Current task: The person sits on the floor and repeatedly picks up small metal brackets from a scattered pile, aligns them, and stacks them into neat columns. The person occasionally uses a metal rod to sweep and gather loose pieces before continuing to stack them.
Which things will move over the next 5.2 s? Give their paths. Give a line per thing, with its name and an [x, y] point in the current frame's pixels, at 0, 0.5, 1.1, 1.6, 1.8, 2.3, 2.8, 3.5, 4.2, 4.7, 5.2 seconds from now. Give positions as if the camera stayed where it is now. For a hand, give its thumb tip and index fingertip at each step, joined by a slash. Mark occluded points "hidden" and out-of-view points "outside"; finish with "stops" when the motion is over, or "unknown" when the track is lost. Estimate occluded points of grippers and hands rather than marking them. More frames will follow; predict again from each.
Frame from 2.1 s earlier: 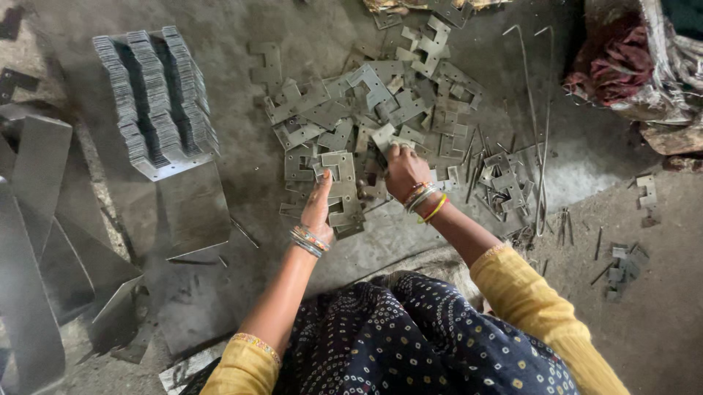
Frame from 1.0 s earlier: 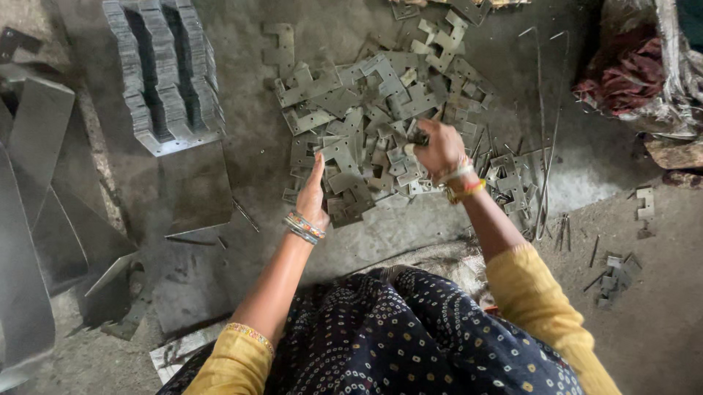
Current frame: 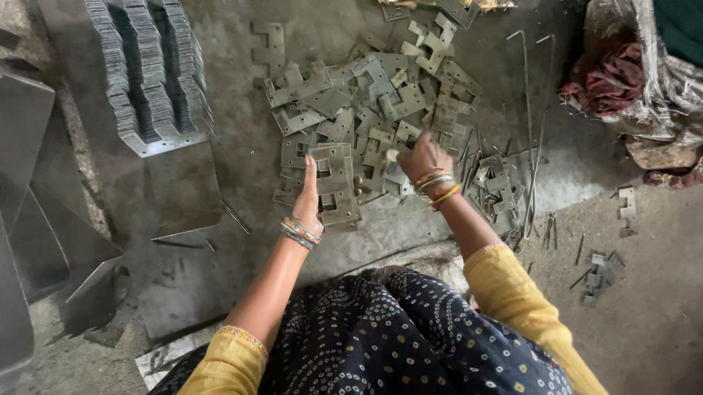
bunch of notched metal brackets: [335, 185] [334, 187] [335, 188] [337, 191] [336, 190] [339, 190] [341, 187] [344, 196] [340, 193] [326, 200] [324, 200]
left hand: [305, 160]/[344, 166] [303, 157]/[348, 168] [329, 171]/[346, 171] [298, 166]/[324, 157] [299, 164]/[324, 159] [307, 166]/[335, 164] [304, 161]/[320, 151] [322, 169]/[351, 177] [321, 172]/[349, 179] [302, 170]/[339, 182] [304, 173]/[339, 185]
right hand: [400, 155]/[426, 144] [393, 159]/[409, 148] [415, 163]/[419, 153] [384, 164]/[408, 145] [391, 161]/[399, 151] [393, 172]/[390, 144] [404, 176]/[406, 150] [426, 185]/[422, 159] [420, 175]/[398, 161] [428, 175]/[407, 159] [429, 186]/[410, 162]

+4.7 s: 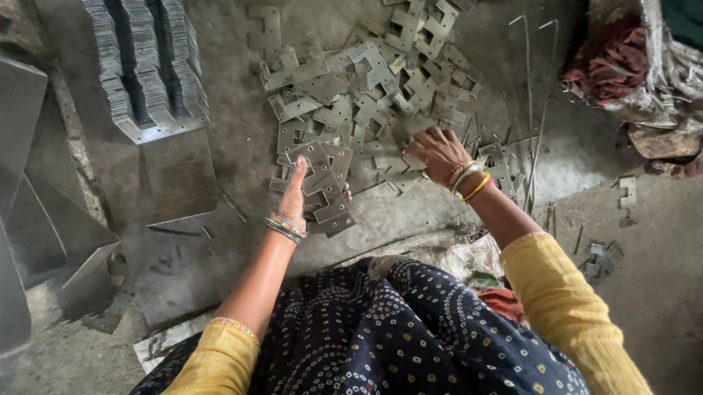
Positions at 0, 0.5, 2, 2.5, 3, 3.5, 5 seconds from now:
bunch of notched metal brackets: [324, 188] [322, 188] [338, 187] [342, 182] [341, 181] [348, 171] [349, 169]
left hand: [299, 157]/[337, 170] [301, 160]/[337, 172] [316, 158]/[350, 166] [325, 163]/[351, 165] [328, 161]/[335, 162] [336, 152]/[350, 155] [330, 151]/[337, 147]
right hand: [427, 163]/[406, 147] [428, 174]/[408, 150] [472, 163]/[470, 154] [422, 115]/[413, 85] [440, 92]/[443, 73] [462, 99]/[478, 76] [454, 134]/[467, 129]

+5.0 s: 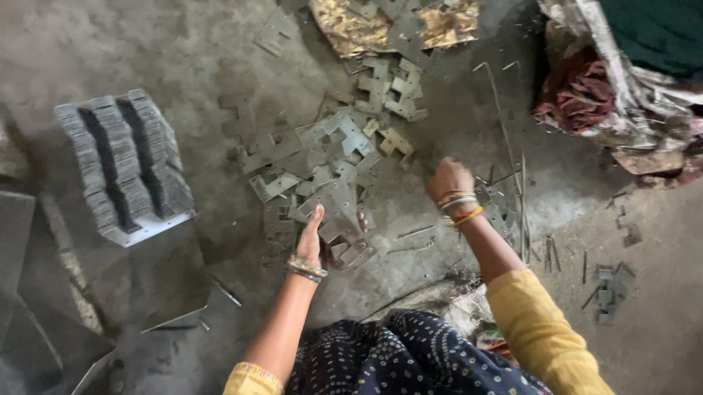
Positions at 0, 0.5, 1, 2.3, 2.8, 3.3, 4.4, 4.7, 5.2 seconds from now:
bunch of notched metal brackets: [339, 225] [335, 230] [338, 235] [354, 235] [262, 247] [263, 268] [187, 256] [141, 276] [135, 232]
long row of stacked metal brackets: [126, 166] [126, 166] [126, 166] [126, 166] [126, 166] [126, 166] [126, 166] [126, 166] [103, 158]
tan notched metal bracket: [395, 144] [389, 144] [396, 173] hidden hidden hidden hidden hidden hidden
left hand: [318, 212]/[325, 205] [308, 213]/[315, 206] [322, 220]/[332, 220] [346, 235]/[359, 223] [256, 245]/[271, 234] [250, 261]/[268, 250] [187, 294]/[167, 255] [137, 309]/[40, 263] [133, 257]/[77, 214]
right hand: [434, 175]/[445, 168] [387, 159]/[392, 131] [405, 175]/[403, 161] [400, 215]/[394, 191] [366, 212]/[382, 198] [345, 229]/[343, 212] [210, 273]/[181, 237] [190, 275]/[167, 234] [149, 264]/[161, 184]

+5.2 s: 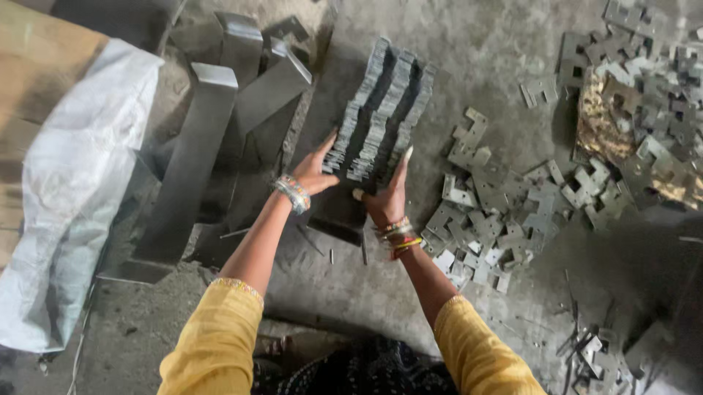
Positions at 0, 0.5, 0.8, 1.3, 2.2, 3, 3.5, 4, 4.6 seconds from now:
long row of stacked metal brackets: [382, 106] [382, 117] [380, 116] [380, 119] [367, 129] stops
small bunch of notched metal brackets: hidden hidden hidden hidden hidden [687, 351] [683, 337] [671, 337] [502, 317]
left hand: [339, 179]/[333, 128] [325, 136]/[329, 126] [316, 112]/[333, 108] [334, 81]/[350, 82] [403, 101]/[382, 61] [462, 266]/[453, 236] [456, 261]/[449, 238] [492, 272]/[488, 261] [486, 276]/[500, 291]
right hand: [354, 192]/[412, 149] [352, 189]/[413, 151] [372, 164]/[431, 139] [400, 134]/[441, 116] [508, 190]/[526, 151] [617, 359]/[617, 349] [649, 338]/[667, 347] [671, 353]/[675, 348] [615, 365]/[636, 355]

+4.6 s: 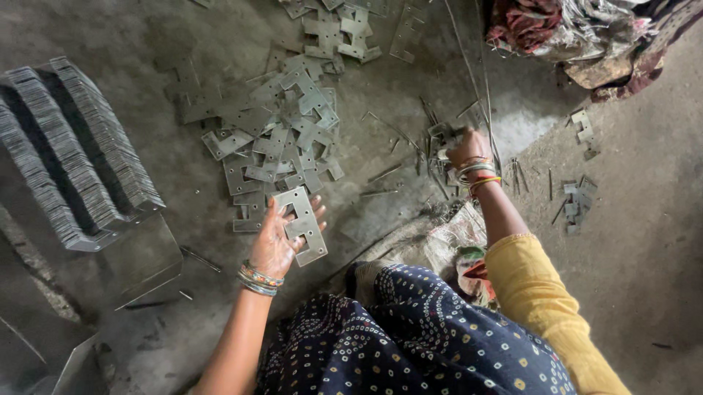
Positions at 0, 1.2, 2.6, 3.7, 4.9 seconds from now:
small bunch of notched metal brackets: [302, 225] [292, 222] [234, 233] [166, 234] [177, 238]
left hand: [269, 199]/[304, 194] [290, 219]/[286, 196] [240, 227]/[234, 200] [178, 226]/[163, 202] [149, 215]/[189, 198]
right hand: [453, 151]/[461, 131] [461, 132]/[454, 120] [406, 162]/[400, 151] [212, 69]/[199, 40] [245, 156]/[217, 137]

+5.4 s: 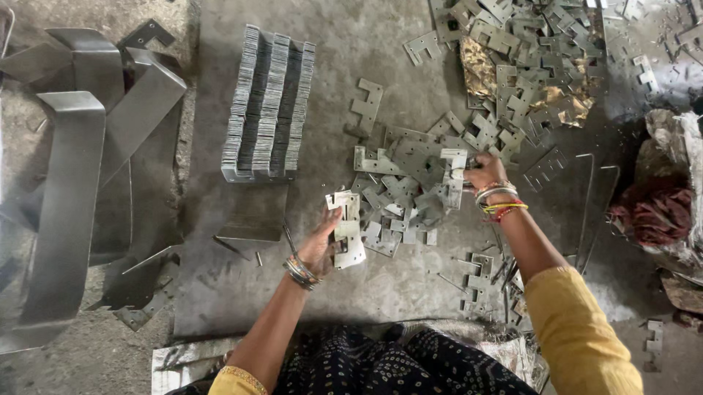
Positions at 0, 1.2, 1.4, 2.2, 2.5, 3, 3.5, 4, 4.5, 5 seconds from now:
small bunch of notched metal brackets: [346, 229] [343, 232] [339, 233] [339, 229] [340, 232] [338, 231] [349, 240] [354, 244] [346, 239] [348, 240]
notched metal bracket: [375, 161] [375, 161] [367, 158] [336, 213] hidden hidden hidden hidden hidden hidden
left hand: [339, 212]/[348, 205] [311, 209]/[350, 208] [307, 211]/[342, 208] [303, 204]/[345, 206] [305, 205]/[351, 207] [309, 208]/[347, 212] [319, 210]/[325, 209] [320, 202]/[362, 221] [315, 205]/[357, 213] [339, 212]/[359, 220]
right hand: [463, 174]/[469, 162] [398, 177]/[386, 154] [387, 170]/[379, 152] [399, 194]/[389, 182] [417, 171]/[403, 154] [430, 169]/[425, 155] [427, 210]/[443, 180] [407, 227]/[412, 205] [414, 200]/[439, 172] [464, 218]/[465, 198]

